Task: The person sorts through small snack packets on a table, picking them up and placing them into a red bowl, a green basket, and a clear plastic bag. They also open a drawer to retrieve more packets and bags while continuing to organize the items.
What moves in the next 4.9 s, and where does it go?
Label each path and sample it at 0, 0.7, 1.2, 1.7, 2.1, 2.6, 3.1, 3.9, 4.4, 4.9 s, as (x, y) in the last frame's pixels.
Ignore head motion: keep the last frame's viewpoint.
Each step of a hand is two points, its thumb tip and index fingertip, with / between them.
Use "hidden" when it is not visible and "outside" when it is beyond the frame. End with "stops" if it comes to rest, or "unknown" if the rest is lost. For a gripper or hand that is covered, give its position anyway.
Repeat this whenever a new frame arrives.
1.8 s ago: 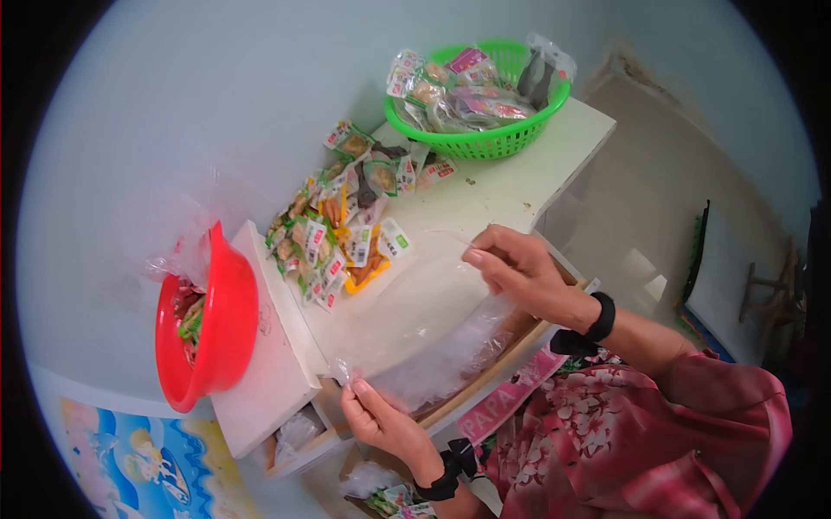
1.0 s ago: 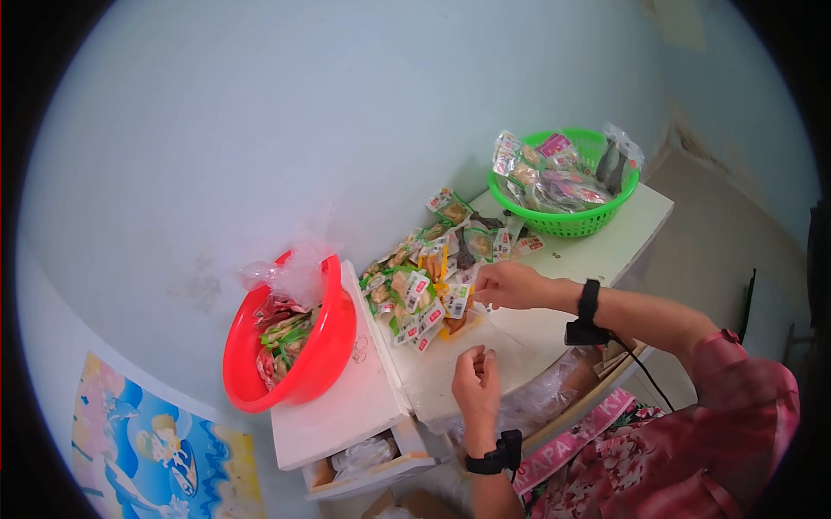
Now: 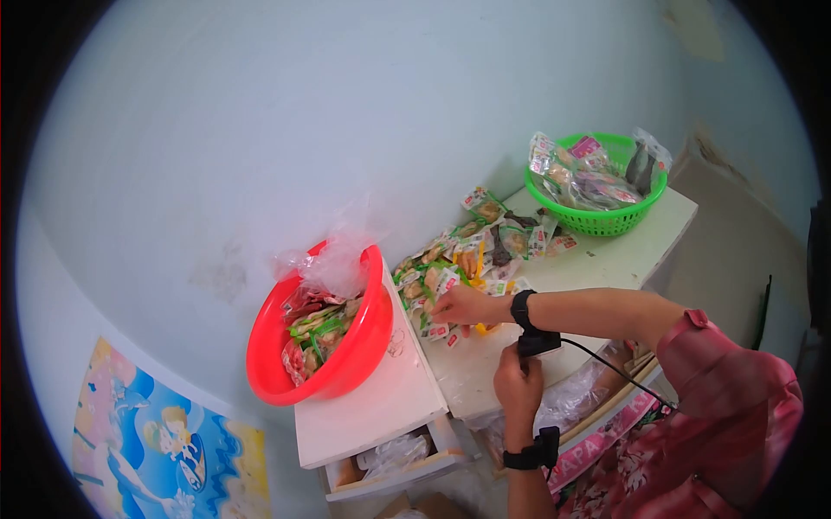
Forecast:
clear plastic bag: (478, 363) (500, 354) (513, 352) (517, 346) (531, 337) (536, 343) (534, 355) (499, 374) stops
green-edged snack packet: (439, 318) (578, 291) (603, 309) (595, 299) (594, 321) (578, 334) (552, 354) (502, 376) stops
green-edged snack packet: hidden hidden hidden hidden hidden hidden hidden hidden (468, 314) (499, 294)
left hand: (532, 357)/(523, 343) (553, 333)/(532, 342) (551, 349)/(545, 354) (553, 346)/(552, 353) (546, 342)/(547, 345) (558, 350)/(552, 348) (568, 351)/(564, 343) (549, 351)/(546, 351) stops
right hand: (439, 322)/(439, 322) (588, 282)/(573, 268) (614, 301)/(615, 292) (618, 296)/(619, 288) (615, 318)/(614, 312) (598, 334)/(600, 328) (600, 343)/(590, 333) (524, 292)/(523, 289) (472, 325)/(483, 305) (515, 280)/(523, 268)

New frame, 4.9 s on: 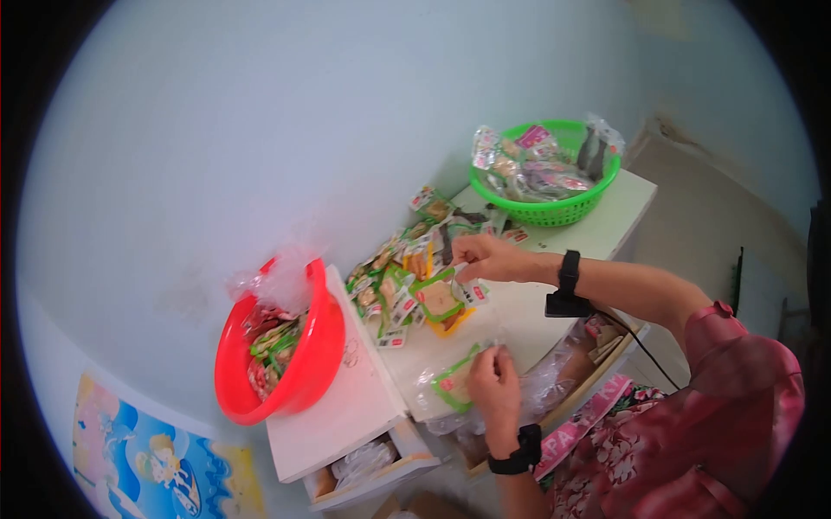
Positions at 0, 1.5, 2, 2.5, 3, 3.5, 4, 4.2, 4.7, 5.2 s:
clear plastic bag: (454, 381) (514, 338) (502, 339) (498, 341) (508, 338) (515, 333) (528, 326) (533, 321) (534, 321) (584, 308)
green-edged snack packet: (457, 381) (497, 366) (487, 374) (496, 373) (517, 360) (513, 362) (514, 361) (516, 359) (516, 359) (543, 348)
green-edged snack packet: (445, 297) (504, 333) (500, 329) (493, 331) (493, 331) (493, 331) (499, 328) (500, 327) (503, 327) (535, 315)
green-edged snack packet: hidden hidden hidden hidden hidden hidden hidden (395, 291) (390, 301) (508, 307)
left hand: (503, 351)/(500, 350) (552, 300)/(545, 289) (539, 322)/(516, 306) (487, 386)/(435, 366) (493, 372)/(443, 348) (475, 359)/(445, 338) (412, 291)/(382, 286) (408, 300)/(388, 293) (394, 312)/(380, 305) (506, 340)/(486, 323)
right hand: (461, 282)/(468, 268) (538, 308)/(532, 307) (525, 301)/(524, 293) (516, 310)/(510, 296) (511, 311)/(511, 295) (532, 283)/(524, 281) (540, 289)/(530, 289) (540, 287)/(533, 289) (541, 289)/(536, 289) (560, 321)/(540, 299)

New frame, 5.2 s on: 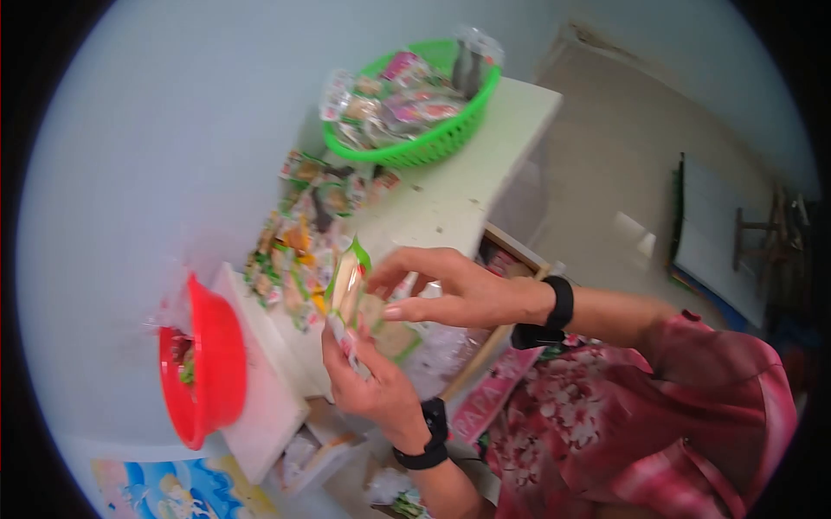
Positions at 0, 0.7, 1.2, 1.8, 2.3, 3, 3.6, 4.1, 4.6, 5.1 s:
clear plastic bag: (392, 330) (392, 330) (382, 306) (365, 320) (381, 319) (376, 291) (384, 288) (391, 290) (391, 283) (385, 287)
green-edged snack packet: (397, 341) (397, 341) (375, 346) (378, 347) hidden hidden hidden hidden hidden hidden
green-edged snack packet: (374, 311) (374, 311) (362, 303) (359, 310) (361, 303) (354, 286) (360, 278) (364, 279) hidden hidden
green-edged snack packet: (348, 296) (454, 218) (441, 245) (400, 296) (406, 323) (391, 302) (392, 301) (394, 303) hidden hidden
green-edged snack packet: hidden (295, 301) (295, 301) (295, 301) (295, 301) (295, 301) (299, 302) (276, 318) (395, 301) (459, 213)
left hand: (352, 336)/(326, 321) (439, 327)/(398, 307) (438, 274)/(401, 281) (424, 275)/(417, 272) (424, 356)/(339, 353) (333, 324)/(297, 315) (313, 306)/(273, 307) (285, 313)/(271, 308) (416, 299)/(385, 290) (427, 263)/(393, 255)
right hand: (393, 317)/(376, 284) (483, 217)/(473, 215) (457, 234)/(451, 224) (416, 286)/(410, 285) (431, 292)/(438, 272) (416, 235)/(418, 237) (421, 243)/(420, 238) (423, 229)/(422, 226) (441, 289)/(427, 272) (488, 198)/(477, 197)

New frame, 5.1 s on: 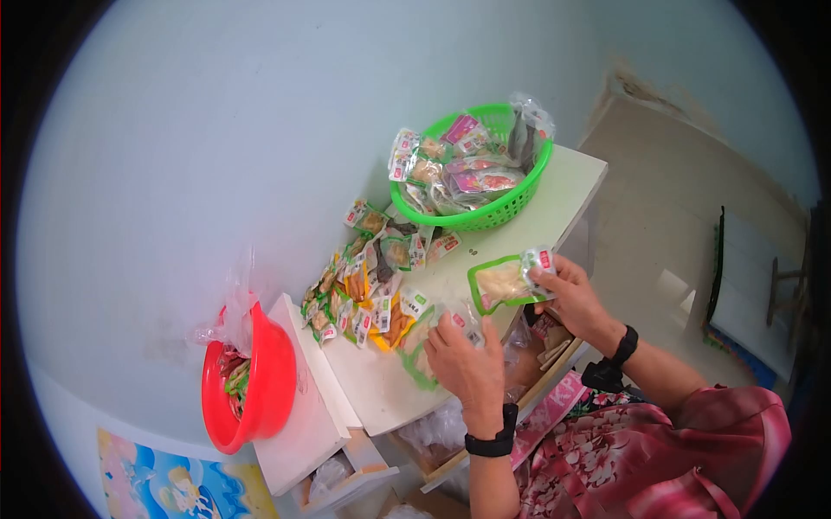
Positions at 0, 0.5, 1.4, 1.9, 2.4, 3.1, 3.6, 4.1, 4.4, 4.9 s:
clear plastic bag: (439, 340) (435, 343) (442, 346) (445, 347) (449, 345) (449, 346) (453, 361) stops
green-edged snack packet: (509, 280) (462, 314) (425, 335) (427, 332) (430, 328) (431, 329) hidden hidden hidden hidden
green-edged snack packet: hidden hidden hidden hidden hidden (334, 303) (412, 332) (441, 308) (454, 315) (454, 363)
green-edged snack packet: hidden hidden hidden hidden hidden (343, 343) (411, 388) (356, 375) (387, 372) (387, 379)
left hand: (478, 322)/(449, 313) (478, 334)/(474, 334) (437, 376)/(397, 355) (377, 353)/(355, 342) (369, 305)/(332, 302) (343, 339)/(337, 332) (409, 388)/(399, 365) (360, 383)/(350, 371) (400, 378)/(370, 357) (468, 389)/(453, 375)
right hand: (535, 269)/(526, 266) (484, 302)/(476, 299) (462, 315)/(468, 308) (475, 297)/(475, 296) (481, 298)/(478, 294) (476, 293)/(478, 293) (442, 328)/(436, 316) (470, 298)/(469, 300) (482, 298)/(480, 303) (481, 313)/(472, 326)

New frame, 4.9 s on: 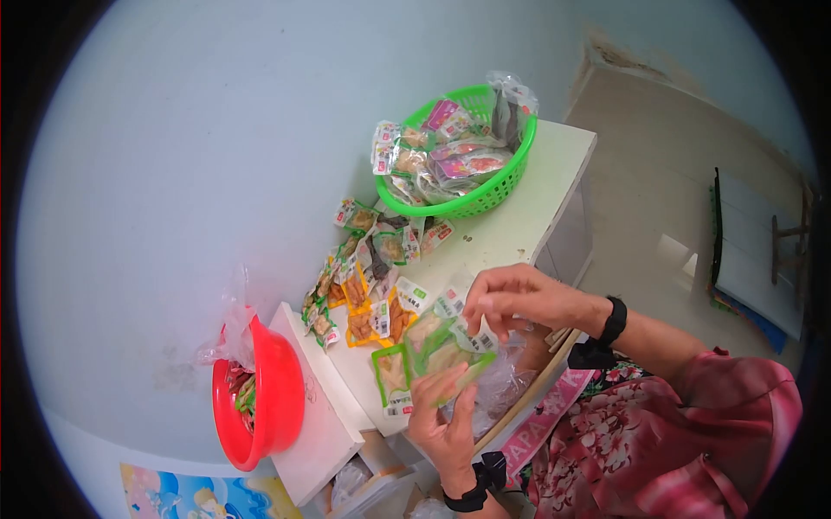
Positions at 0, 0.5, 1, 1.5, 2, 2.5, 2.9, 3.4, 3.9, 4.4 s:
green-edged snack packet: (457, 359) (492, 356) (519, 270) (492, 292) (471, 336) (450, 346) (454, 343) stops
green-edged snack packet: (393, 379) (393, 379) (393, 379) (393, 379) (393, 379) (393, 379) (393, 379) (394, 381) (420, 362) (527, 243)
left hand: (475, 384)/(458, 372) (476, 371)/(457, 350) (496, 328)/(466, 328) (485, 324)/(483, 328) (448, 377)/(414, 370) (445, 378)/(404, 372) (404, 389)/(364, 384) (397, 393)/(383, 392) (438, 388)/(436, 387) (441, 365)/(427, 361)
right hand: (479, 305)/(472, 319) (501, 329)/(492, 328) (536, 252)/(533, 250) (508, 285)/(505, 282) (501, 303)/(507, 307) (477, 329)/(477, 322) (486, 301)/(483, 299) (504, 282)/(502, 279) (475, 380)/(442, 375) (545, 231)/(537, 225)

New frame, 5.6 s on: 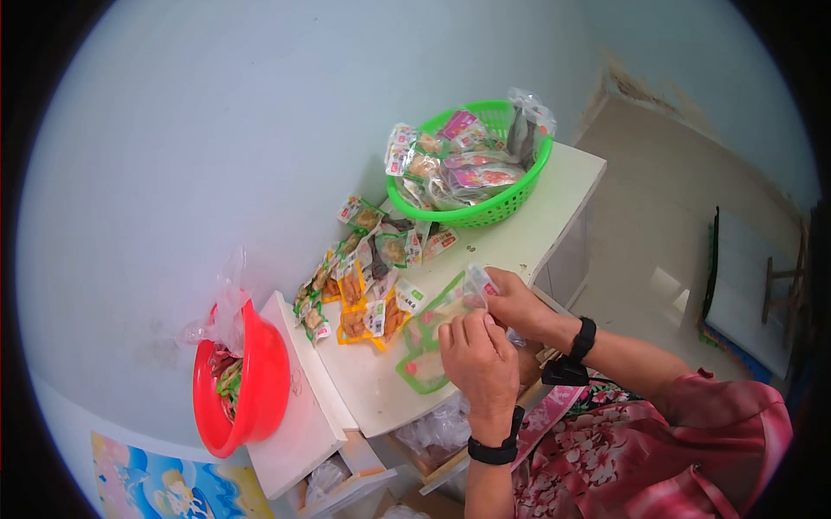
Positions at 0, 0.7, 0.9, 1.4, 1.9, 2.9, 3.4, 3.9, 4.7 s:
clear plastic bag: (439, 337) (435, 337) (435, 338) (423, 341) (356, 376) (399, 358) (403, 314) (381, 345) (347, 389)
left hand: (488, 321)/(485, 317) (422, 351)/(382, 339) (423, 348)/(393, 332) (424, 350)/(401, 334) (433, 379)/(385, 370) (447, 364)/(362, 347) (435, 347)/(409, 331) (412, 370)/(412, 343) (439, 376)/(385, 360)
right hand: (470, 295)/(468, 290) (457, 302)/(460, 290) (457, 302)/(460, 290) (456, 300)/(455, 262) (389, 302)/(347, 278) (385, 317)/(373, 321) (446, 282)/(434, 234) (423, 338)/(439, 316) (424, 376)/(417, 335)

